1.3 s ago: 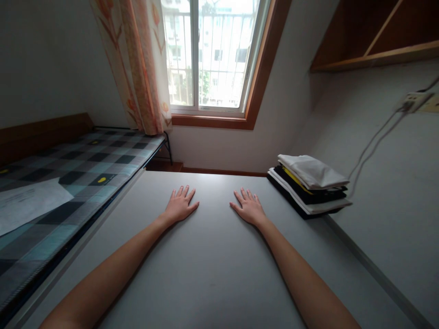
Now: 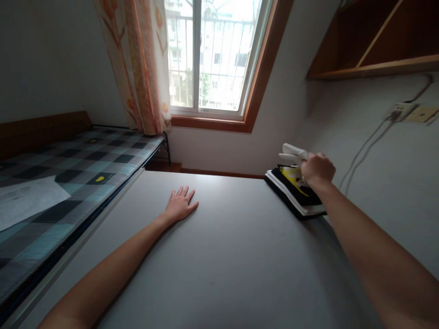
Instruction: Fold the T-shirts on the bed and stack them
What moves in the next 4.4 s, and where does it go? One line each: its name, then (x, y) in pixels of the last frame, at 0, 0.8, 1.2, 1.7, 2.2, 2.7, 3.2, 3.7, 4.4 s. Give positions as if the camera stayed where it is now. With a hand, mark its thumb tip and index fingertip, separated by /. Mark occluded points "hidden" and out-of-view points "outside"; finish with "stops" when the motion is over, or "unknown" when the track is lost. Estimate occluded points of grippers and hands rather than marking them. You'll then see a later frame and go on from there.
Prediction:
cream white T-shirt: (302, 160) (205, 198) (207, 198) (193, 215) (194, 211) (212, 207) (212, 205) (214, 200) (220, 210)
left hand: (197, 202)/(194, 190) (179, 181)/(182, 174) (190, 180)/(196, 174) (186, 177)/(188, 179) (181, 172)/(183, 169) (213, 228)/(217, 212) (213, 219)/(205, 218) (168, 175)/(168, 174) (204, 214)/(204, 220)
right hand: (305, 160)/(304, 161) (201, 186)/(208, 194) (211, 185)/(208, 188) (190, 203)/(194, 205) (202, 193)/(204, 195) (230, 202)/(229, 199) (237, 201)/(230, 192) (267, 194)/(264, 186) (238, 198)/(236, 200)

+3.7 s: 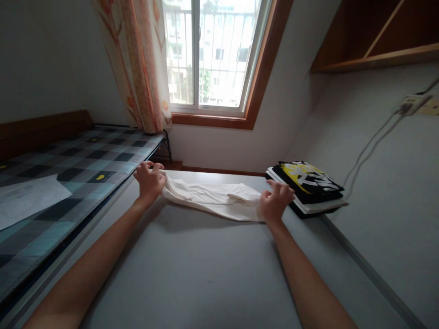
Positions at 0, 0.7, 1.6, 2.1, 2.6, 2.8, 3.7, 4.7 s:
cream white T-shirt: (213, 198) (219, 208) (217, 217) (217, 229) (212, 203) (213, 189) (222, 186) (261, 219)
left hand: (166, 173)/(166, 172) (203, 212)/(202, 218) (201, 205)/(211, 197) (192, 191)/(195, 193) (164, 162)/(162, 160) (159, 159)/(159, 159) (191, 173)/(194, 174) (236, 196)/(234, 199)
right hand: (267, 192)/(264, 184) (238, 195)/(236, 197) (232, 203)/(229, 199) (228, 208)/(229, 208) (259, 183)/(261, 187) (275, 180)/(277, 183) (260, 147)/(264, 149) (289, 131)/(287, 133)

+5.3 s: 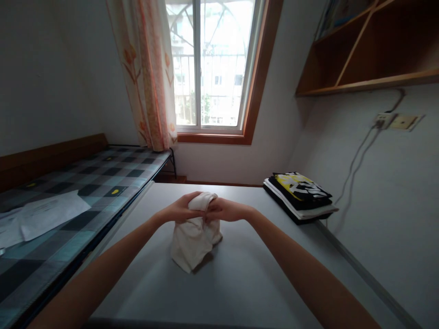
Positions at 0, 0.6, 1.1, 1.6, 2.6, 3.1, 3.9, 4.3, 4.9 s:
cream white T-shirt: (197, 230) (158, 210) (153, 204) stops
black T-shirt with yellow print: (300, 186) (301, 185) (298, 176) (220, 212) (237, 219) (231, 204) (234, 216) (241, 226) (234, 211)
left hand: (204, 212)/(208, 195) (179, 195)/(173, 192) (176, 197)/(171, 192) (205, 198)/(204, 191) (219, 220)/(217, 220) (187, 186)/(187, 186) (219, 219)/(218, 203) (212, 215)/(220, 214) (187, 185)/(193, 181)
right hand: (209, 216)/(206, 218) (286, 195)/(298, 185) (304, 182)/(305, 183) (217, 218)/(221, 222) (242, 214)/(239, 205) (272, 210)/(269, 211) (224, 189)/(226, 196) (254, 177)/(256, 185) unknown

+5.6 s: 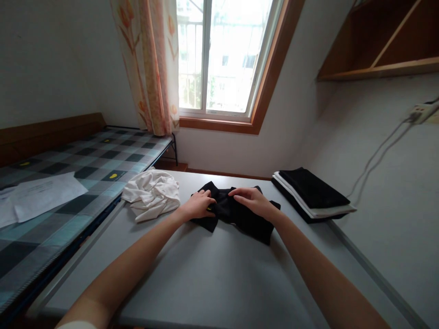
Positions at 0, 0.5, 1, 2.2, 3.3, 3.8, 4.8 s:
black T-shirt with yellow print: (235, 210) (217, 222) (156, 175) (171, 207) (176, 202) stops
black T-shirt with white Nike logo: (313, 187) (313, 187) (313, 187) (297, 183) (250, 212) (252, 212) (252, 200)
left hand: (213, 215)/(216, 204) (230, 207)/(229, 176) (146, 131)/(141, 130) (171, 196)/(171, 181) (162, 188)/(162, 180) (181, 199)/(184, 191) (214, 180)/(213, 181)
right hand: (234, 197)/(230, 198) (230, 197)/(221, 184) (253, 191)/(249, 185) (297, 184)/(297, 180) (283, 196)/(282, 191) (265, 209)/(269, 198) (262, 205)/(258, 207)

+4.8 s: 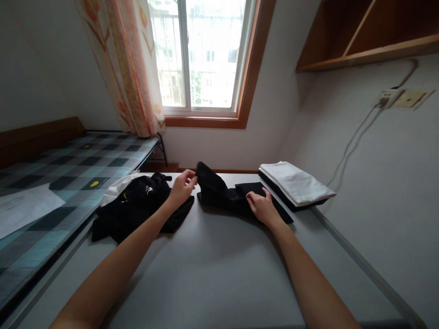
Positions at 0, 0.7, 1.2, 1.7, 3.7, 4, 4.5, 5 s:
black T-shirt with white Nike logo: (233, 196) (213, 227) (221, 217) (216, 194) hidden (153, 199) (147, 196) (145, 198)
white T-shirt: (296, 183) (296, 183) (296, 183) (296, 183) (296, 183) (296, 183) (296, 180) (282, 178)
left hand: (197, 179)/(196, 180) (201, 211)/(211, 214) (197, 206)/(197, 207) (157, 158)/(156, 158) unknown
right hand: (248, 199)/(244, 201) (235, 197)/(234, 199) (258, 187)/(256, 188) unknown

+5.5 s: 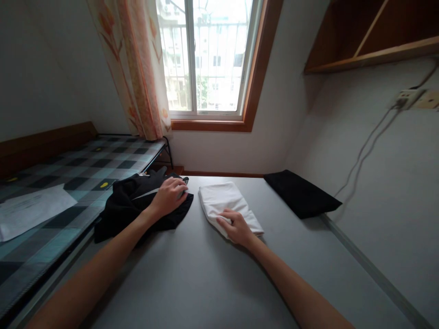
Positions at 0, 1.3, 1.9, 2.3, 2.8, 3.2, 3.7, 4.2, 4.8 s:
white T-shirt: (228, 208) (240, 204) (232, 200) (230, 232) (233, 236) (233, 236) (228, 214) (201, 215) (224, 211)
left hand: (186, 194)/(188, 192) (197, 213)/(205, 207) (179, 178)/(177, 177) (171, 179)/(169, 175) (196, 204)/(205, 194) (217, 223)/(227, 217) (198, 192)/(198, 196) (186, 188)/(182, 191) (152, 171)/(146, 175)
right hand: (217, 216)/(218, 225) (258, 211)/(254, 195) (242, 209)/(242, 209) (227, 227)/(229, 220) (240, 201)/(239, 205) (242, 199)/(238, 201) (289, 183)/(285, 187) (227, 223)/(226, 206) (301, 189)/(300, 189)

